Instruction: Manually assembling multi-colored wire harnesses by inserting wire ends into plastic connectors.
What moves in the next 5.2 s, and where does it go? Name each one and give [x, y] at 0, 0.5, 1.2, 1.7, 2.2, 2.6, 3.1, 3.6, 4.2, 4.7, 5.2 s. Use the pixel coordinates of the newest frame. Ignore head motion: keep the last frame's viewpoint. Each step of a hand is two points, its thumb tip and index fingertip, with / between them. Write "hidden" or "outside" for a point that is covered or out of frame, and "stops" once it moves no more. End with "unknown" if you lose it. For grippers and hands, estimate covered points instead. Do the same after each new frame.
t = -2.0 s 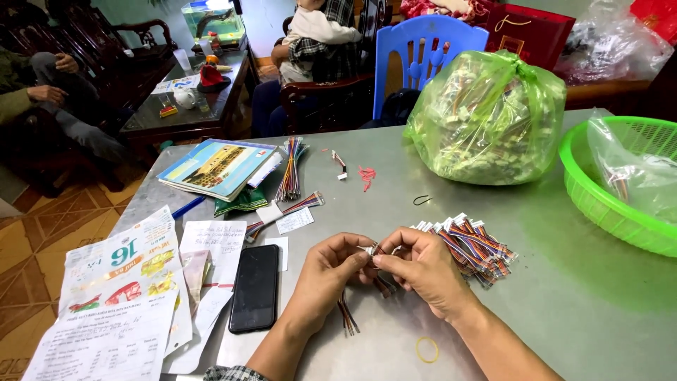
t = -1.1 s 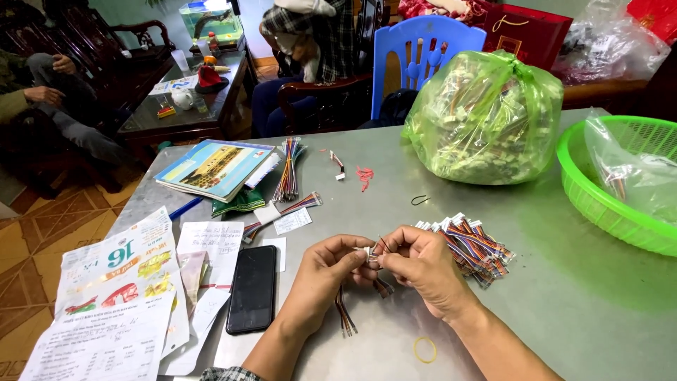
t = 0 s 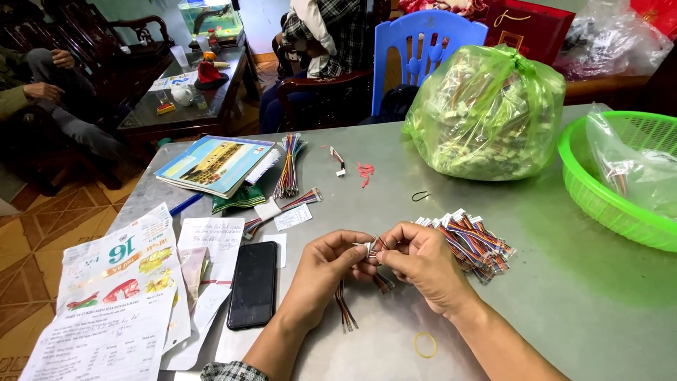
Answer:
multi-colored wire harness with white connector: [376, 248] [375, 249] [374, 248] [376, 248] [376, 249] [375, 251] [376, 252] [376, 256] [376, 256] [374, 255] [414, 236]
left hand: [366, 248]/[373, 242] [366, 247]/[373, 244] [368, 249]/[374, 249] [369, 245]/[370, 254] [367, 247]/[376, 245] [368, 249]/[377, 246] [367, 249]/[374, 247] [370, 250]/[379, 251] [370, 250]/[381, 251] [366, 248]/[375, 250] [317, 226]/[323, 228]
right hand: [376, 255]/[385, 255] [375, 257]/[382, 256] [373, 256]/[379, 256] [374, 254]/[382, 255] [380, 256]/[390, 254] [373, 256]/[387, 257] [375, 256]/[391, 259] [380, 261]/[395, 264] [383, 264]/[389, 264] [374, 257]/[382, 257] [406, 230]/[410, 223]

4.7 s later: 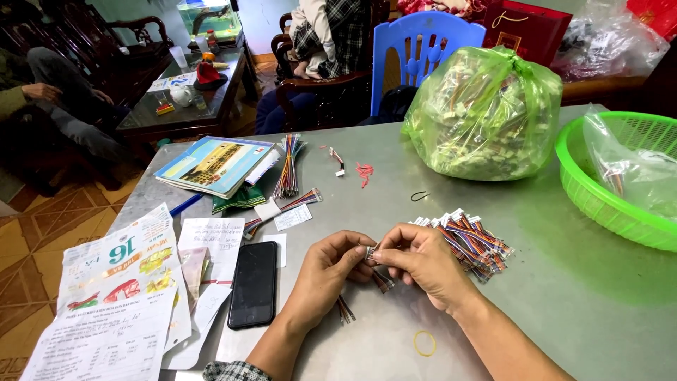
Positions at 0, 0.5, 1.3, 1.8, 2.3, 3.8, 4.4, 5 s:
multi-colored wire harness with white connector: [373, 254] [412, 235] hidden hidden hidden hidden hidden hidden
pile of multi-colored wire harnesses: [471, 244] [471, 244] [471, 244] [441, 249] [392, 254] [374, 255] [373, 261] [378, 261]
short multi-colored wire harness: [381, 279] [381, 279] [376, 233] hidden hidden hidden hidden hidden
left hand: [366, 247]/[374, 249] [317, 226]/[323, 228] [332, 250]/[344, 241] [373, 271]/[374, 247] [351, 256]/[360, 243] [365, 254]/[376, 238] [366, 255]/[369, 243] [358, 236]/[365, 230]
right hand: [373, 256]/[381, 256] [405, 229]/[409, 222] [384, 245]/[393, 249] [462, 210]/[486, 215] [382, 246]/[415, 203] [401, 263]/[379, 245] [385, 269]/[366, 240] [381, 260]/[369, 235]

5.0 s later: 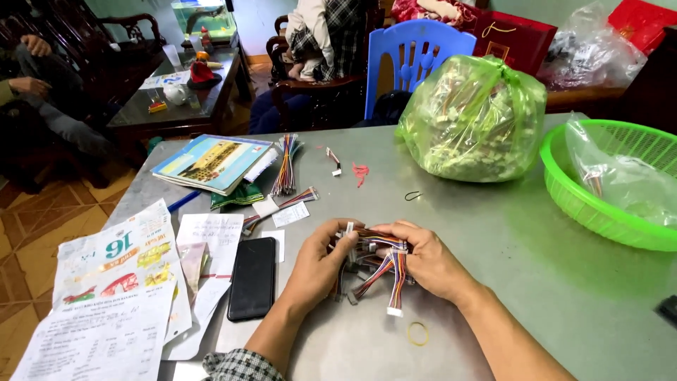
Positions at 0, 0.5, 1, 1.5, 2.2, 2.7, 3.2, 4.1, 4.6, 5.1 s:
pile of multi-colored wire harnesses: [377, 254] [375, 250] [377, 256] [384, 267] [380, 269] [377, 268] [372, 267] [381, 269] [380, 272] [371, 273]
left hand: [356, 232]/[362, 227] [350, 235]/[349, 226] [359, 236]/[355, 224] [348, 259]/[355, 239] [344, 247]/[339, 248] [304, 331]/[277, 301] [305, 331]/[279, 300] [371, 261]/[360, 234] [351, 260]/[351, 239] [318, 231]/[326, 229]
right hand: [377, 255]/[366, 232] [383, 254]/[370, 228] [386, 250]/[382, 237] [396, 267]/[373, 238] [378, 260]/[373, 233] [380, 255]/[376, 233] [380, 256]/[376, 234] [381, 258]/[370, 238] [380, 254]/[376, 241] [365, 311]/[370, 227]

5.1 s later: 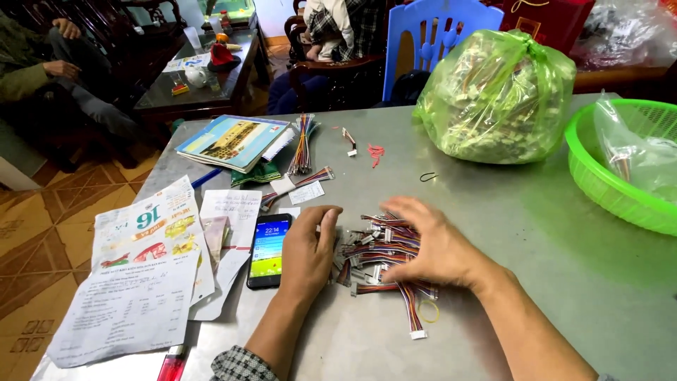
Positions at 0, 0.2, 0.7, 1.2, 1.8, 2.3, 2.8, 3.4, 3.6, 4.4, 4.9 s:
pile of multi-colored wire harnesses: [383, 250] [381, 236] [378, 229] [384, 225] [385, 225] [386, 221] [387, 225] [389, 222] stops
left hand: [332, 208]/[341, 207] [333, 213]/[343, 214] [337, 229]/[347, 212] [369, 242]/[371, 238] [366, 261]/[359, 251] [366, 255]/[364, 240] [364, 237]/[365, 233] [383, 260]/[380, 224] [375, 249]/[377, 226] [376, 242]/[373, 241] [381, 263]/[387, 232]
right hand: [376, 285]/[384, 206] [382, 248]/[385, 209] [394, 266]/[393, 257] [396, 242]/[389, 234] [385, 270]/[380, 248] [397, 235]/[389, 231] [400, 241]/[396, 230] [401, 247]/[400, 246] [390, 246]/[391, 243] [392, 240]/[389, 238] [404, 206]/[395, 216]

